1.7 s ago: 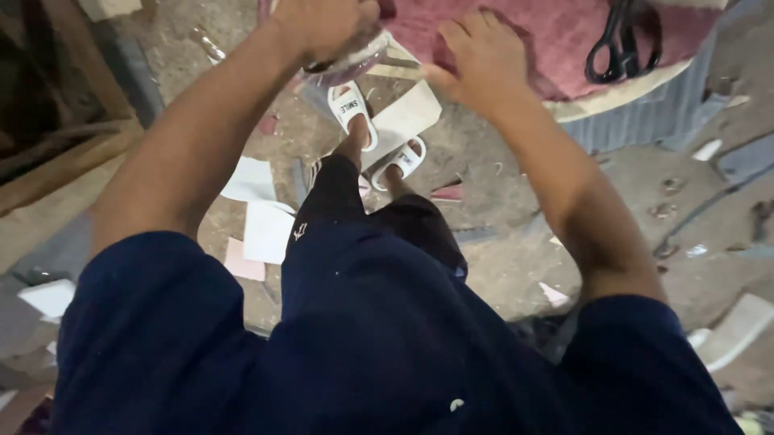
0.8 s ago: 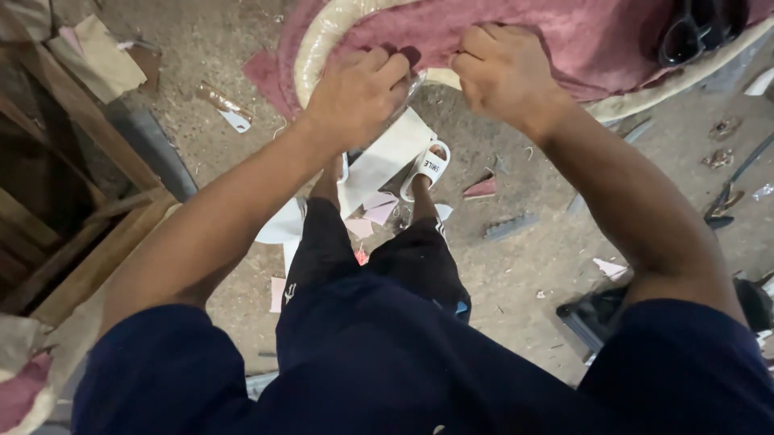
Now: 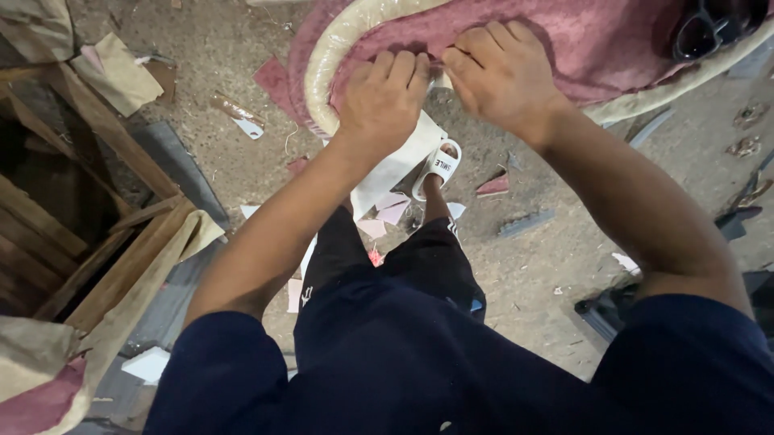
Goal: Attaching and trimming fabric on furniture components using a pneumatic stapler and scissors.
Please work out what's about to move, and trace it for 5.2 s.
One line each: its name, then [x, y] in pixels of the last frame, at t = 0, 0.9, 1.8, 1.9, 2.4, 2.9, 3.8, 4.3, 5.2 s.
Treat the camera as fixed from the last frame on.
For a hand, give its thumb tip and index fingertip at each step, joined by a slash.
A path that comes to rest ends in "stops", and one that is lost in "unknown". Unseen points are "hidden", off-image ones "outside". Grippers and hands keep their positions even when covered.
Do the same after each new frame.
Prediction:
large black scissors: [708, 24] [711, 59] [460, 180] [456, 174] [460, 170] [588, 136] [736, 23] stops
pink velvet fabric panel: [568, 46] [575, 79] [576, 82] [567, 80] [566, 78] [571, 72] [596, 54] stops
left hand: [419, 90]/[422, 53] [428, 113]/[439, 90] [442, 117]/[445, 99] [441, 115]/[444, 102] [435, 116]/[441, 105] [427, 111]/[422, 76] [425, 115]/[429, 95] [424, 115]/[432, 94] [428, 110]/[440, 91]
right hand: [459, 76]/[458, 67] [700, 88]/[715, 75] [457, 250]/[454, 245] [453, 240]/[452, 241] [461, 232]/[461, 241] [562, 205]/[584, 170] [484, 91]/[487, 85] [456, 112]/[452, 86] [466, 130]/[442, 102]

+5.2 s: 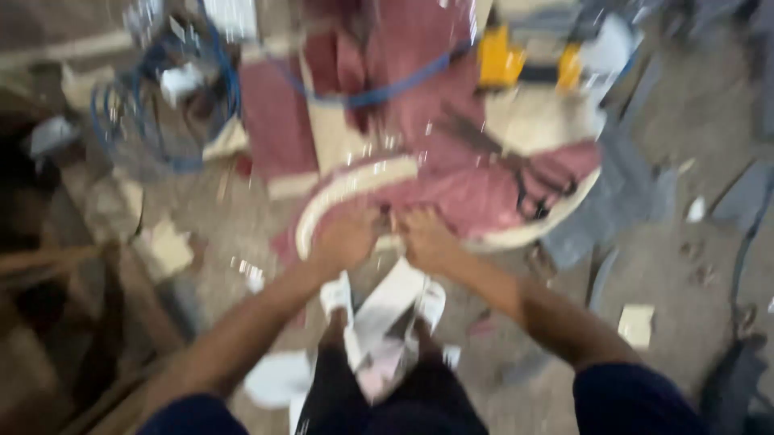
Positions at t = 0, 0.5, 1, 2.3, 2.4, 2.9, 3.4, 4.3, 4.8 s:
yellow pneumatic stapler: [522, 63] [522, 63] hidden [385, 235] [384, 234] [382, 232] [360, 235] [340, 240] [265, 165]
pink velvet fabric panel: [472, 199] [451, 213] [477, 224] [447, 228] [446, 227] [448, 223] [454, 222] [447, 201] [564, 202]
blue air hose: [375, 94] [375, 94] [587, 223] [434, 219] [436, 218] [438, 216] [430, 216] [434, 210] [217, 139]
left hand: [378, 240]/[387, 229] [377, 245]/[388, 219] [384, 248]/[396, 226] [365, 255]/[375, 228] [367, 258]/[378, 232] [360, 247]/[361, 227] [352, 256]/[354, 240] [344, 270]/[345, 241] [287, 219]/[344, 237]
right hand: [407, 252]/[386, 234] [466, 163]/[463, 161] [623, 238]/[622, 228] [409, 286]/[421, 266] [408, 288]/[418, 273] [414, 280]/[419, 251] [400, 282]/[402, 262] [389, 276]/[387, 259] [325, 190]/[310, 181]

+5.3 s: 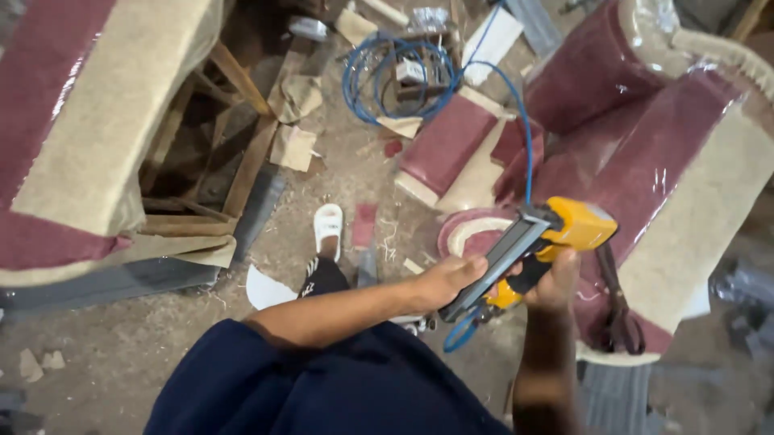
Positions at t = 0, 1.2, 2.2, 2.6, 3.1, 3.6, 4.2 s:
yellow pneumatic stapler: [550, 239] [696, 200] [639, 194] [700, 265] [737, 359] outside outside
blue air hose: [525, 127] [447, 208] [507, 93] [532, 262] [507, 299] [555, 297] [541, 354]
strip of staples: hidden hidden hidden [751, 198] [741, 339] hidden hidden
left hand: [483, 261]/[511, 273] [478, 85]/[479, 72] outside [721, 226]/[724, 215] [743, 354]/[743, 351] outside outside
right hand: [577, 253]/[529, 235] [749, 211]/[701, 197] [679, 203]/[650, 180] [722, 289]/[697, 251] [735, 382]/[709, 328] outside/[751, 398] outside

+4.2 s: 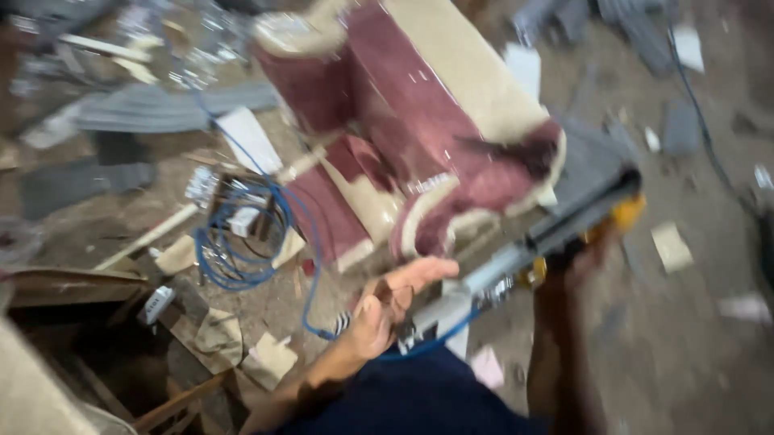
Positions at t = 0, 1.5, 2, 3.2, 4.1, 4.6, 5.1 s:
yellow pneumatic stapler: [580, 227] [439, 245] [424, 248] [418, 250] [443, 226] hidden hidden
pink velvet fabric panel: [478, 187] [431, 206] [423, 210] [420, 207] [420, 199] [445, 179] [451, 166]
blue air hose: [417, 352] [457, 303] [455, 295] [451, 295] [454, 289] hidden hidden
left hand: [366, 302]/[438, 262] [409, 278]/[406, 275] [409, 276]/[406, 272] [401, 291]/[396, 273] [397, 267]/[382, 262] [395, 262]/[396, 264] [410, 243]/[397, 244]
right hand: [607, 232]/[598, 205] [466, 271]/[451, 251] [455, 267]/[443, 252] [450, 267]/[435, 252] [465, 250]/[459, 235] unknown

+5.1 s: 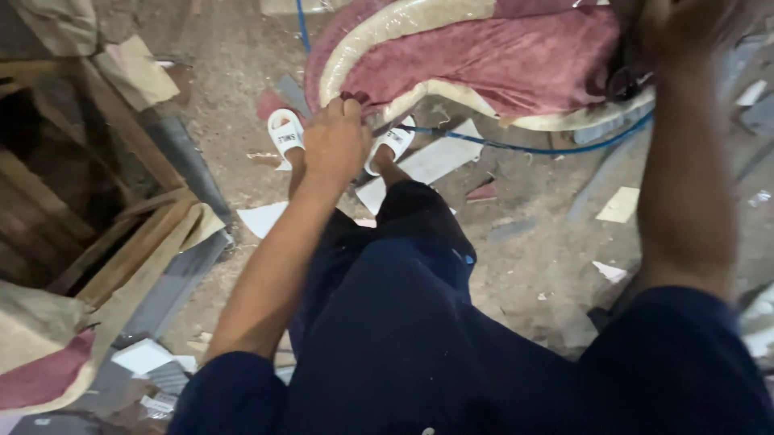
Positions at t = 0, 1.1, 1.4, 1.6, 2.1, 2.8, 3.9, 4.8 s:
large black scissors: [629, 66] [629, 66] [568, 60] [571, 42] [479, 125] [364, 186] [434, 176] [609, 32]
pink velvet fabric panel: [502, 60] [471, 62] [464, 62] [458, 61] [464, 80] [444, 53] [522, 45] [484, 6]
left hand: [373, 123]/[355, 112] [359, 134]/[364, 146] [341, 127]/[349, 136] [325, 140]/[318, 139] [329, 151]/[317, 155] [296, 141]/[283, 154] [245, 147]/[239, 149] [381, 92]/[376, 81]

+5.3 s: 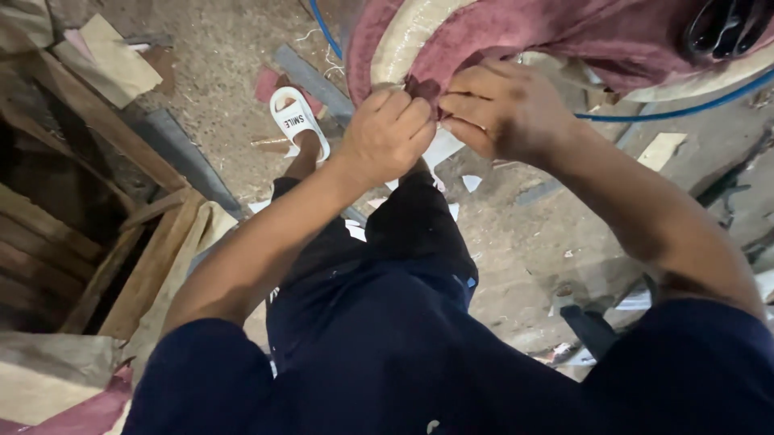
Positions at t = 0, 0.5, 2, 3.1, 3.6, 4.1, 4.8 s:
yellow pneumatic stapler: hidden hidden hidden [510, 156] [525, 167] [525, 178] [521, 196]
pink velvet fabric panel: [580, 27] [584, 37] [619, 30] [567, 47] [567, 58] [577, 73] [578, 75]
blue air hose: [671, 114] [671, 114] [671, 114] [471, 212] [486, 213] [485, 223] [450, 244]
left hand: [427, 136]/[429, 123] [420, 137]/[421, 119] [431, 164]/[444, 118] [424, 156]/[456, 114] [427, 149]/[450, 124] [419, 159]/[455, 121] [424, 178]/[471, 128]
right hand: [451, 123]/[452, 104] [458, 119]/[447, 108] [684, 179]/[687, 158] [507, 191]/[503, 169] [517, 205]/[515, 173] [512, 207]/[515, 196] [494, 226]/[498, 214]

